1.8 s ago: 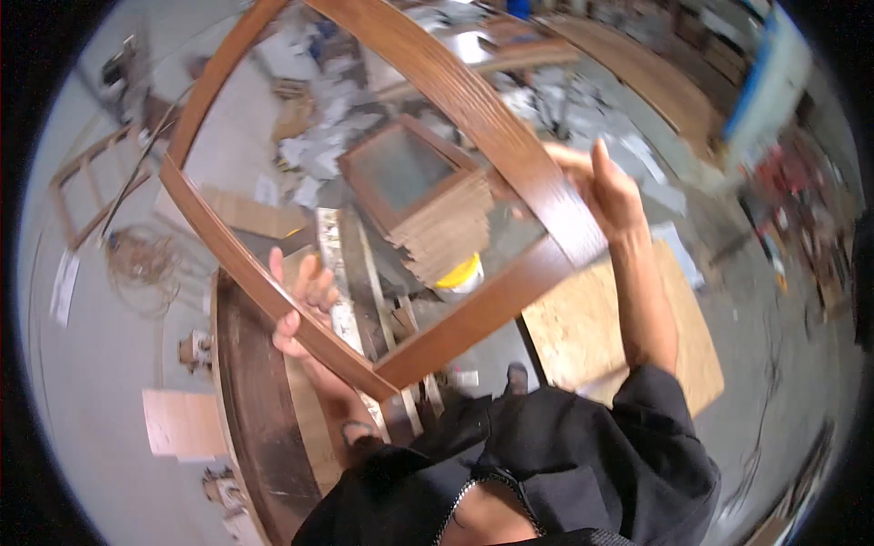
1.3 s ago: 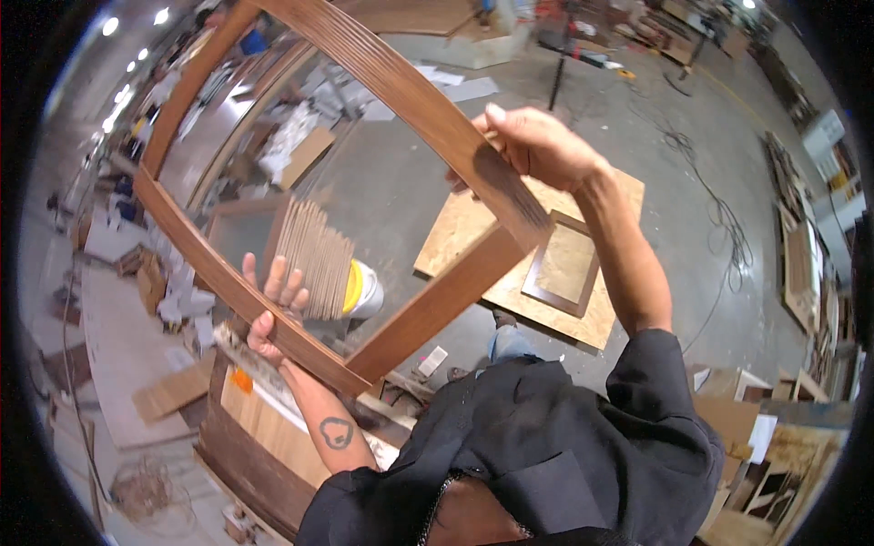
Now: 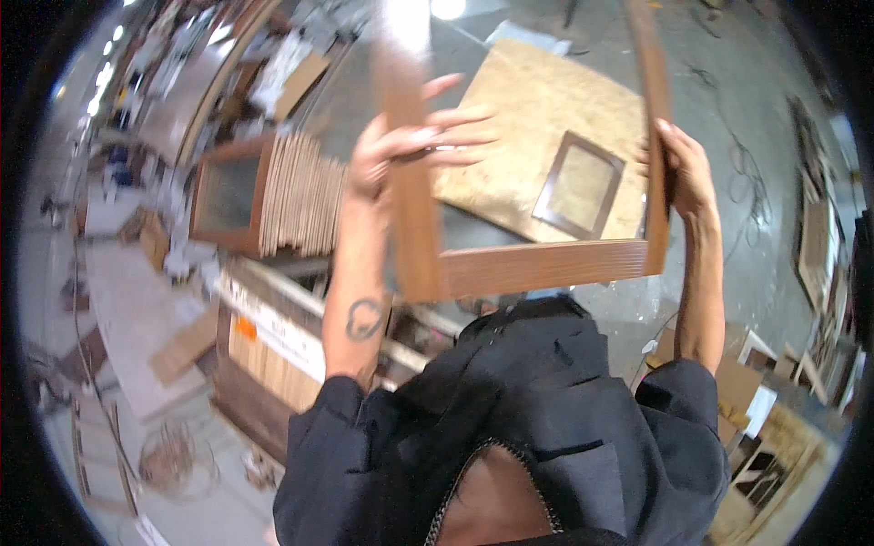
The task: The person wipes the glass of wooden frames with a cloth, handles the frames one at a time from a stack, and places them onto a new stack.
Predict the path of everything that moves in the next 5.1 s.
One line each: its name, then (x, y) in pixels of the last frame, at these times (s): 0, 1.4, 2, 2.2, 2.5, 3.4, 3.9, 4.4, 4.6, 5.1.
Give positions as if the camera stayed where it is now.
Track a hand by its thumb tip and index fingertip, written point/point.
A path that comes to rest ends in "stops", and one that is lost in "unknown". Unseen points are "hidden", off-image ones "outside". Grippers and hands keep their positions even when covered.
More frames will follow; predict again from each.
wooden frame with glass pane: (535, 116) (582, 177) (582, 176) (581, 176) (575, 184) (548, 169) hidden hidden hidden hidden
wooden frame with glass pane: (228, 195) (228, 195) (228, 195) (228, 195) (228, 195) (228, 195) (217, 215) (233, 204) (262, 190) (243, 224)
left hand: (426, 135)/(448, 84) (546, 191)/(529, 192) (541, 195)/(534, 197) (537, 212)/(529, 214) (522, 220)/(526, 225) (425, 348)/(433, 345) (390, 353)/(404, 346) (297, 262)/(307, 256) (269, 274)/(277, 271) (258, 286)/(267, 284)
right hand: (660, 121)/(645, 127) (594, 213)/(605, 218) (594, 216)/(603, 218) (591, 231)/(596, 237) (589, 238)/(592, 249) (429, 217)/(450, 214) (270, 205)/(301, 170) (311, 173)/(322, 155) (339, 137)/(351, 133) (310, 136)/(336, 130)

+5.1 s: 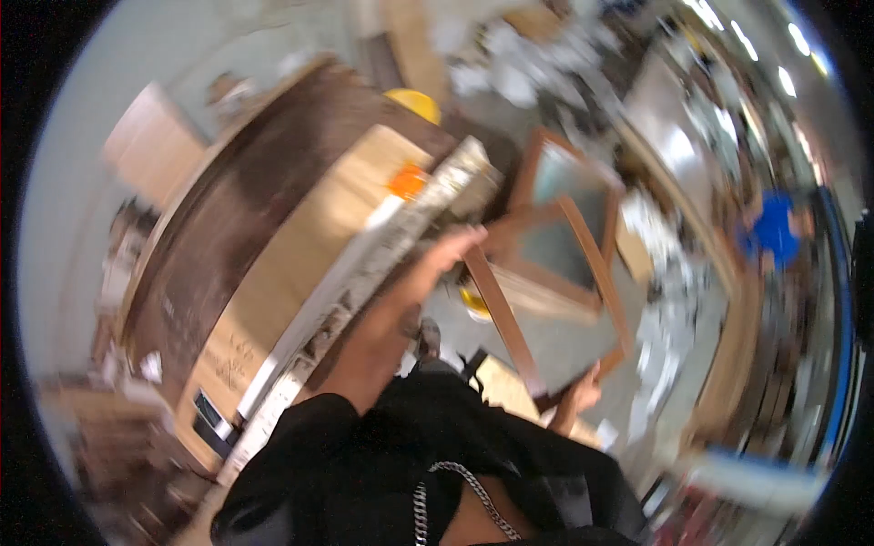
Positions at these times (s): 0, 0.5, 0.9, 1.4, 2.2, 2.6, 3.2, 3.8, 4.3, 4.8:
wooden frame with glass pane: (549, 300) (393, 266) (280, 237) (245, 232) (247, 233) (256, 228) (257, 226) (247, 237) stops
left hand: (462, 227)/(458, 230) (298, 326)/(306, 321) (225, 331)/(234, 330) (190, 278)/(176, 292) stops
right hand: (588, 352)/(579, 368) (504, 248)/(513, 260) (321, 163)/(340, 165) (272, 169)/(281, 148) (270, 172)/(277, 148) (272, 170)/(279, 149) (277, 167)/(284, 145) (267, 176)/(278, 152) stops

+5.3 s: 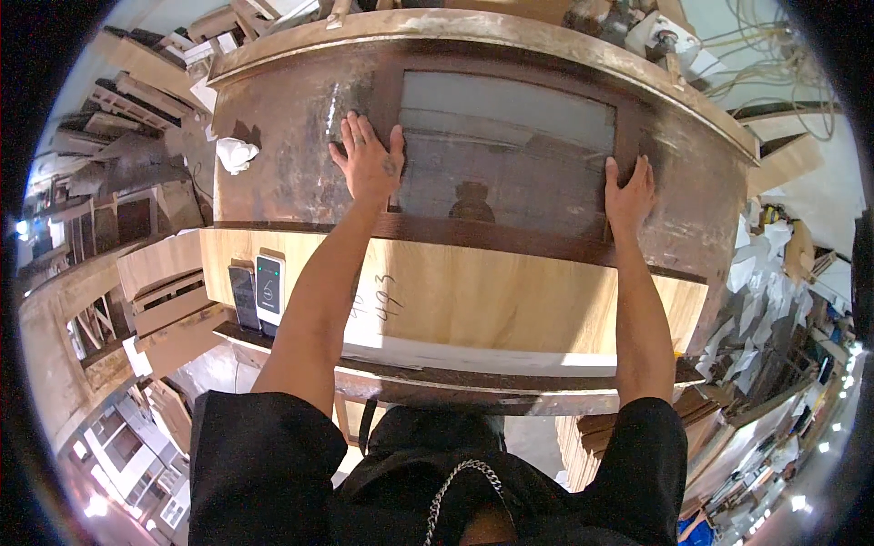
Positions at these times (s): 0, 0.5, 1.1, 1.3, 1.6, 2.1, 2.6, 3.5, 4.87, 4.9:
wooden frame with glass pane: (505, 153) (505, 151) (502, 149) (505, 152) (502, 152) (420, 341) outside outside outside outside
right hand: (610, 162)/(643, 157) (608, 163)/(641, 157) (607, 161)/(639, 154) (605, 164)/(640, 155) (620, 149)/(634, 148) (819, 372)/(823, 282) (666, 532)/(693, 501) outside outside outside

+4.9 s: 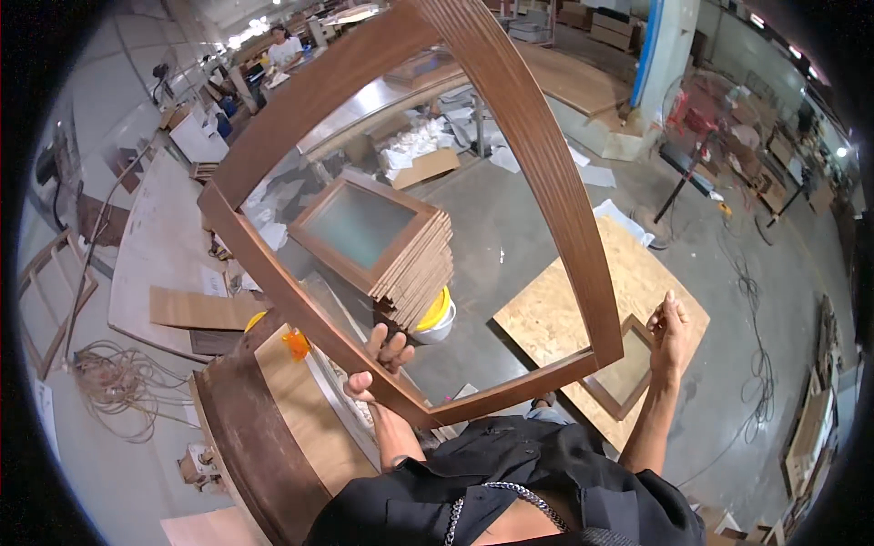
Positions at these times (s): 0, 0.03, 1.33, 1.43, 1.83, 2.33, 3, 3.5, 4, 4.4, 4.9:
wooden frame with glass pane: (417, 232) (421, 232) (620, 371) (615, 379) stops
left hand: (363, 383)/(373, 323) (367, 383)/(381, 325) (611, 345)/(601, 347) (609, 353)/(599, 353) (608, 351)/(597, 350) (598, 357)/(594, 354) (597, 357)/(593, 354) (595, 368)/(586, 365) (589, 372)/(577, 372) (581, 376)/(576, 371) (529, 429)/(526, 435)
right hand: (670, 291)/(659, 303) (670, 293)/(659, 305) (657, 387)/(657, 398) (648, 391)/(648, 401) (640, 385)/(641, 395) (640, 383)/(644, 388) (640, 384)/(644, 388) (632, 395)/(637, 399) (622, 407)/(622, 413) (627, 398)/(630, 405) (587, 472)/(585, 476)

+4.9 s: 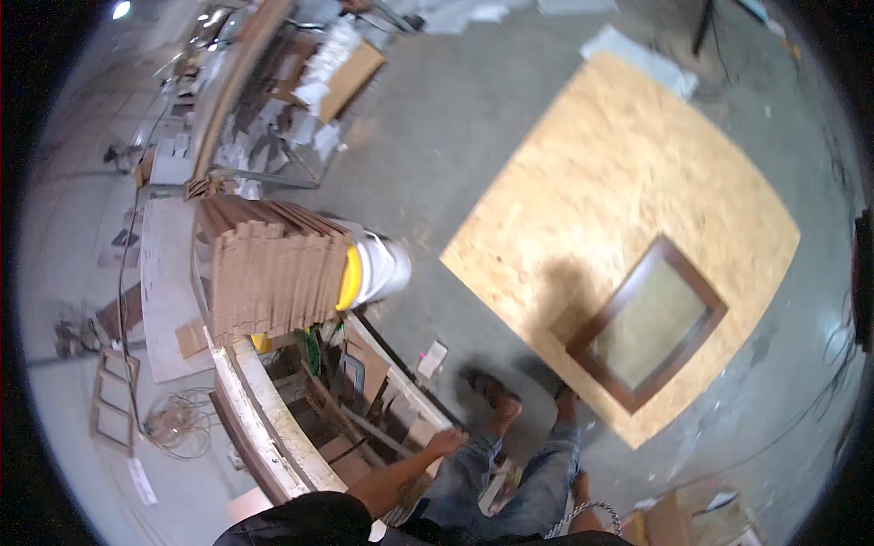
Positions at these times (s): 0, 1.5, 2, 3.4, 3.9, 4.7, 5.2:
wooden frame with glass pane: hidden (232, 253) (258, 249) (286, 476) (287, 467) stops
left hand: (464, 433)/(463, 437) (235, 352)/(252, 350) (233, 289)/(237, 294) (305, 506)/(319, 514) stops
right hand: (573, 468)/(570, 470) (258, 266)/(277, 263) (293, 195)/(333, 197) (251, 434)/(248, 425) (259, 427)/(252, 412) stops

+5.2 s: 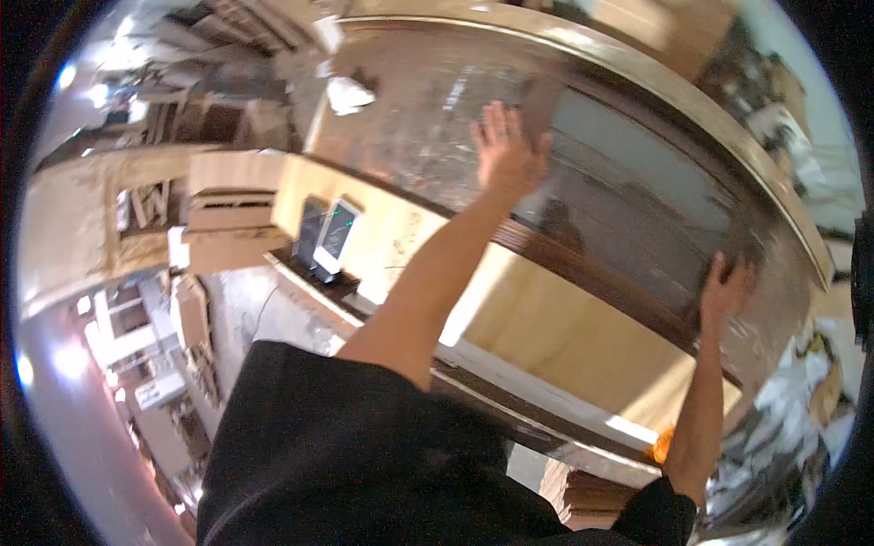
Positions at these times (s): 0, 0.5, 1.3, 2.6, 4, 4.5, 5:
wooden frame with glass pane: (635, 205) (631, 199) (631, 206) (629, 200) outside outside outside
left hand: (546, 139)/(510, 110) (544, 136)/(509, 107) (541, 136)/(505, 106) (541, 120)/(512, 113) (559, 503)/outside unknown
right hand: (718, 255)/(744, 254) (717, 252)/(744, 253) (716, 252)/(742, 254) (731, 250)/(739, 258) outside outside outside

